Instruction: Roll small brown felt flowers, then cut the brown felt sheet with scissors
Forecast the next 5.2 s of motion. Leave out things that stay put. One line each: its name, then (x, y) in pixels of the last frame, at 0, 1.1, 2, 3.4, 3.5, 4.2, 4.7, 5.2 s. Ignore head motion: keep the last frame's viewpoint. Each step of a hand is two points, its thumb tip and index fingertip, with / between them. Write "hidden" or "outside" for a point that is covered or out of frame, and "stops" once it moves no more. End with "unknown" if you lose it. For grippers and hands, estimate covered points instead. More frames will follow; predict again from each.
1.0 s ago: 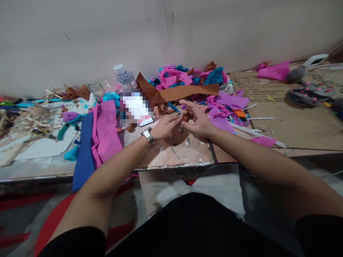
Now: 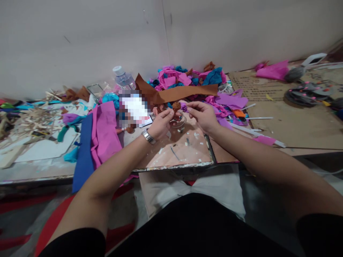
small brown felt flower: (176, 106) (174, 104) (176, 106) (183, 114) (181, 113) stops
left hand: (176, 111)/(177, 116) (175, 109)/(174, 111) (176, 111)/(174, 115) (181, 117)/(182, 119) (180, 114)/(180, 118) (180, 116)/(179, 117) stops
right hand: (186, 108)/(186, 106) (183, 124)/(176, 107) unknown

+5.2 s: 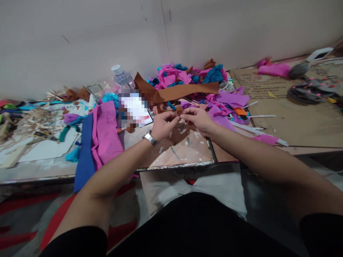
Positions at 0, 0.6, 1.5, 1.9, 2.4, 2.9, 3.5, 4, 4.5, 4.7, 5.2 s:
small brown felt flower: (179, 110) (182, 112) (183, 116) (184, 113) (182, 110) (179, 107) (179, 108) (179, 109) (179, 109) (179, 109) (176, 107)
left hand: (180, 117)/(178, 121) (181, 119)/(175, 126) (184, 123)/(182, 124) (184, 121)/(182, 121) (180, 114)/(178, 121) (179, 112)/(177, 118) (180, 113)/(178, 117) (180, 115)/(178, 120) (181, 116)/(177, 122) (181, 115)/(177, 121) (179, 113)/(174, 119)
right hand: (178, 117)/(183, 116) (179, 119)/(184, 101) (182, 125)/(178, 102) (181, 119)/(183, 100) (181, 118)/(184, 99) (178, 115)/(181, 115) (178, 116)/(182, 116) (177, 116)/(182, 115) (178, 115)/(182, 115) (178, 115)/(181, 116) (178, 118)/(178, 112)

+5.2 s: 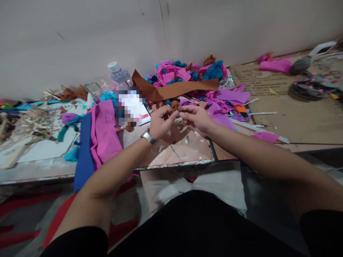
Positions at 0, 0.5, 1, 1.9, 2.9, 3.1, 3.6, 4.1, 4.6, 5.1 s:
right hand: (177, 116)/(177, 110) (178, 111)/(178, 110) (180, 107)/(179, 111) (177, 112)/(181, 113) (178, 116)/(180, 117) (179, 114)/(179, 114) (179, 113)/(179, 111) (178, 112)/(180, 112) (179, 115)/(181, 117) (179, 116)/(182, 119)

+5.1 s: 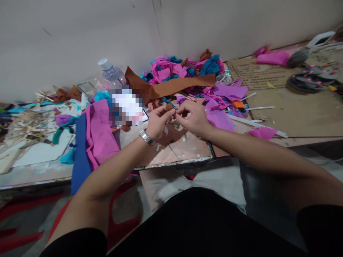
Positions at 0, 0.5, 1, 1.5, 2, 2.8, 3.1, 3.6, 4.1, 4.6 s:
small brown felt flower: (169, 108) (171, 110) (170, 111) (170, 112) (170, 114) (169, 113) (169, 114) (171, 113) stops
left hand: (176, 110)/(174, 112) (178, 112)/(176, 111) (177, 111)/(174, 110) (176, 112)/(173, 110) (179, 115)/(175, 113) (178, 113)/(170, 109) (179, 115)/(171, 109) (178, 117)/(172, 109) (179, 118)/(172, 109) (179, 119)/(175, 110)
right hand: (176, 114)/(178, 117) (177, 112)/(179, 113) (177, 114)/(178, 115) (177, 113)/(178, 114) (178, 113)/(179, 114) (176, 114)/(174, 112) (175, 113)/(176, 112) (174, 112)/(179, 111) (175, 114)/(179, 109) (176, 113)/(180, 106)

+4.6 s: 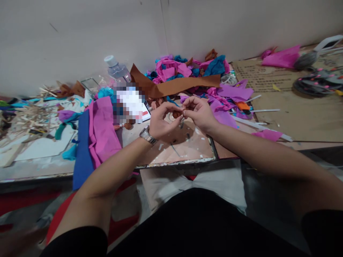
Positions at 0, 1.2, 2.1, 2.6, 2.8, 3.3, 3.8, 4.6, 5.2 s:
left hand: (184, 119)/(180, 109) (181, 117)/(178, 106) (179, 114)/(177, 108) (179, 112)/(177, 108) (179, 112)/(177, 108) (178, 113)/(179, 111) (180, 115)/(180, 111) (178, 113)/(178, 110) (177, 111)/(177, 108)
right hand: (180, 113)/(185, 106) (177, 115)/(179, 114) (179, 113)/(178, 111) (180, 114)/(176, 110) (179, 114)/(176, 110) (180, 115)/(177, 112) (181, 115)/(177, 114) (181, 114)/(176, 112) (183, 114)/(176, 108)

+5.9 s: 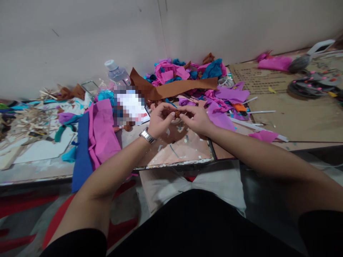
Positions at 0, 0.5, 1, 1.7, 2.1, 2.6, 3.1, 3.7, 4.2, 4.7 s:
small brown felt flower: (177, 114) (178, 115) (178, 115) (178, 112) (178, 112) (180, 113) (181, 112) (179, 107) (122, 127) hidden
left hand: (177, 113)/(175, 109) (178, 113)/(176, 110) (177, 113)/(176, 111) (174, 111)/(174, 109) (175, 113)/(173, 109) (177, 112)/(175, 111) (175, 111)/(173, 109) (188, 132)/(176, 135) (189, 143)/(187, 144) (190, 144)/(191, 141)
right hand: (180, 116)/(174, 112) (181, 114)/(175, 112) (181, 114)/(175, 113) (178, 118)/(173, 109) (177, 117)/(175, 109) (177, 120)/(177, 111) (178, 116)/(178, 109) (178, 113)/(176, 105) (134, 124)/(129, 128) (122, 133)/(122, 134)

